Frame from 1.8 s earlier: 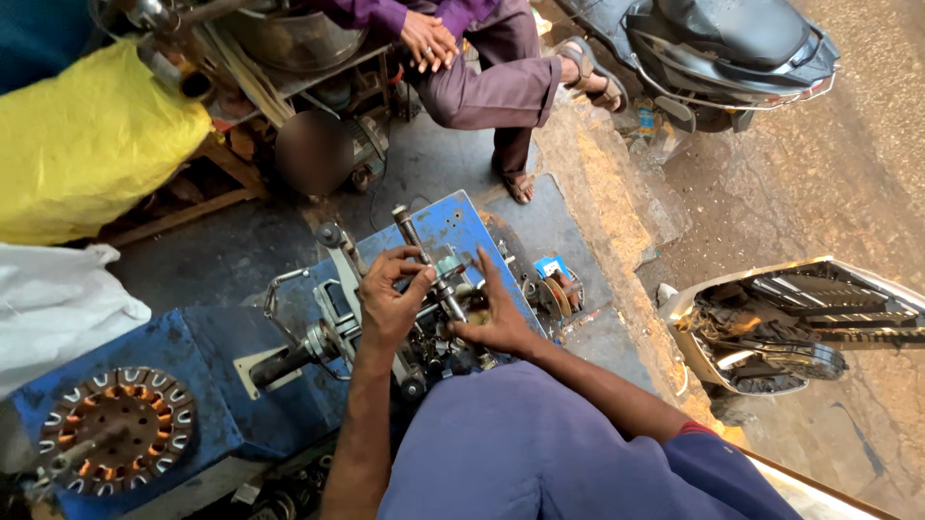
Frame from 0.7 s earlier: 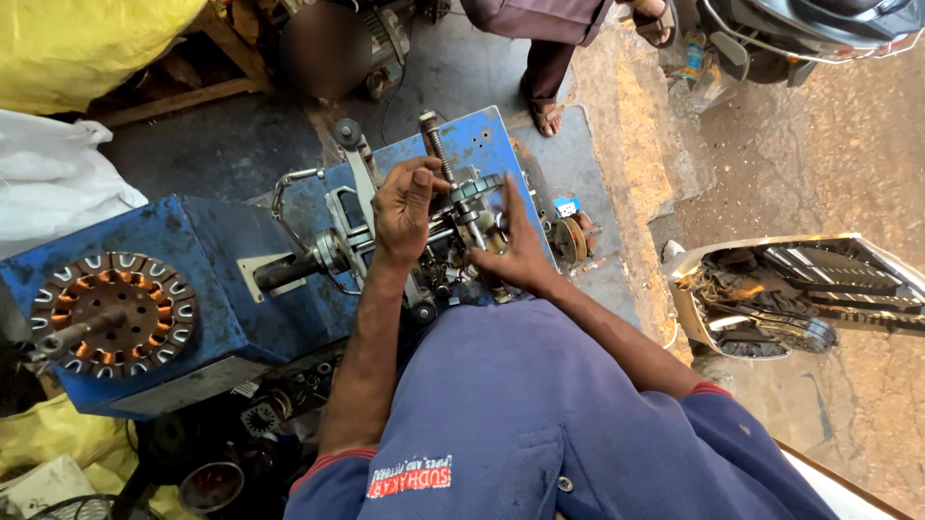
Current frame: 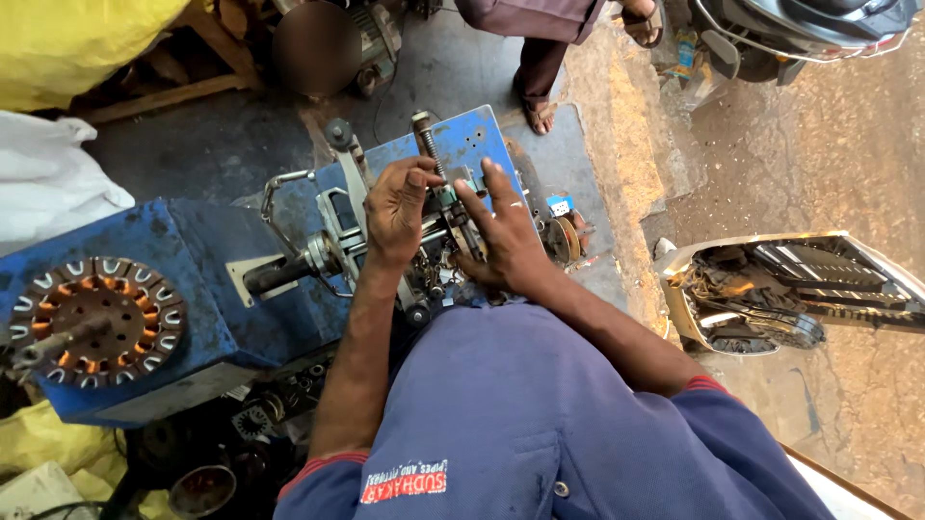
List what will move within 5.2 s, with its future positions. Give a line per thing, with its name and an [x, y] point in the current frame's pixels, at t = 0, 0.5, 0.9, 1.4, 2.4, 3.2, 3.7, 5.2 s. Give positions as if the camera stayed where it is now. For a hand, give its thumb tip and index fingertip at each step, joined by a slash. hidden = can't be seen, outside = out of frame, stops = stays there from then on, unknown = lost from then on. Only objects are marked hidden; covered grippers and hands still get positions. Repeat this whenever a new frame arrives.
right hand: [460, 254]/[471, 177] [468, 246]/[503, 163] [463, 257]/[490, 179] [462, 244]/[460, 175] [452, 248]/[458, 178] [456, 243]/[460, 179] [455, 242]/[454, 176] [466, 242]/[497, 167]

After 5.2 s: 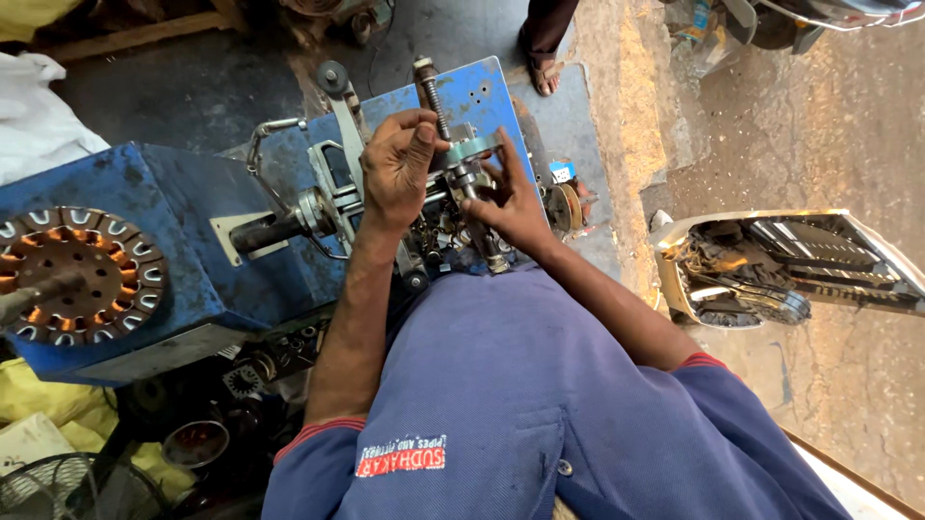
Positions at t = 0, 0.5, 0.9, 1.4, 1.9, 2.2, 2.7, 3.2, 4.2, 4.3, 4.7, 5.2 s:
green-rimmed metal stator disc: [468, 152] [465, 154] [445, 153] [461, 151] [460, 152] [457, 153] [462, 155] [464, 157] [456, 153] [454, 158] [460, 160] [465, 150]
right hand: [466, 209]/[503, 127] [462, 212]/[496, 125] [458, 203]/[460, 131] [462, 212]/[491, 126] [462, 211]/[501, 133] [451, 202]/[453, 130] [461, 211]/[504, 118] [462, 213]/[497, 124] [454, 209]/[462, 124] [458, 206]/[458, 127] [457, 210]/[510, 120] [461, 193]/[489, 117]

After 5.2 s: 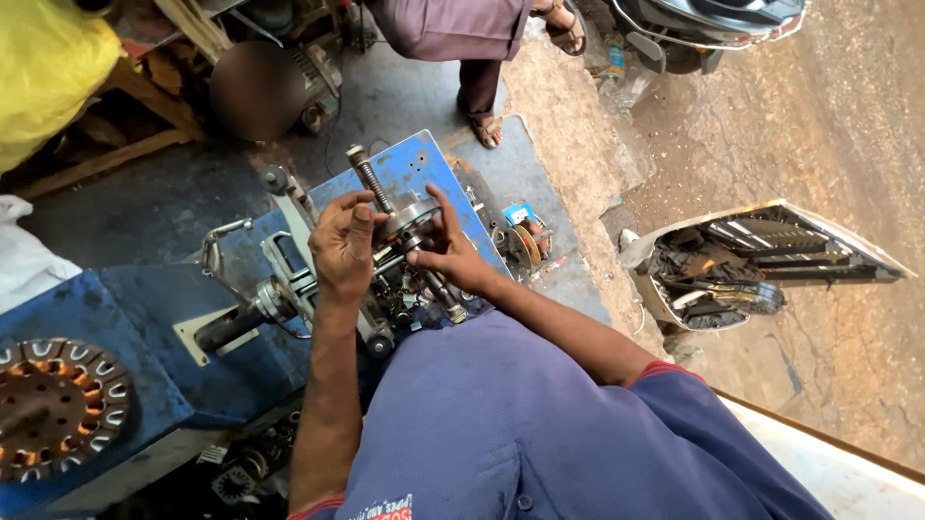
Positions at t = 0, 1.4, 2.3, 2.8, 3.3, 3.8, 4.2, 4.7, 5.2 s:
green-rimmed metal stator disc: [409, 220] [401, 219] [408, 222] [407, 224] [397, 236] [405, 229] [396, 229] [400, 211] [405, 223]
right hand: [412, 259]/[426, 186] [411, 261]/[423, 183] [407, 268]/[441, 172] [408, 268]/[420, 187] [398, 268]/[383, 213] [403, 266]/[425, 188] [406, 262]/[402, 193] [402, 258]/[409, 175] [403, 263]/[417, 194]

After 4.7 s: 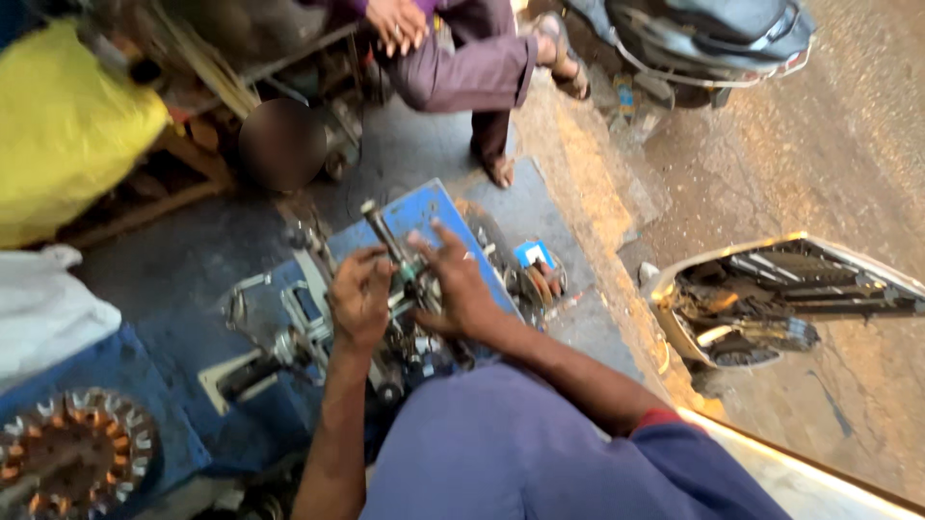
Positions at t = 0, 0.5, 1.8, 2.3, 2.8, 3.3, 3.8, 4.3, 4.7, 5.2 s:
green-rimmed metal stator disc: [410, 270] [417, 277] [426, 286] [399, 276] [405, 277] [400, 277] [400, 280] [398, 280] [391, 283] [387, 282]
left hand: [386, 263]/[392, 262] [389, 271]/[391, 272] [408, 277]/[404, 273] [363, 265]/[367, 271] [385, 268]/[386, 264] [384, 269]/[385, 266] [383, 270]/[385, 269] [366, 266]/[373, 267] [363, 272]/[367, 270] [358, 270]/[362, 272]
right hand: [415, 313]/[418, 237] [416, 317]/[429, 248] [426, 323]/[413, 266] [411, 315]/[428, 230] [411, 312]/[421, 236] [415, 312]/[410, 246] [410, 321]/[409, 250] [408, 317]/[424, 242] [403, 331]/[382, 267] [400, 324]/[413, 244]

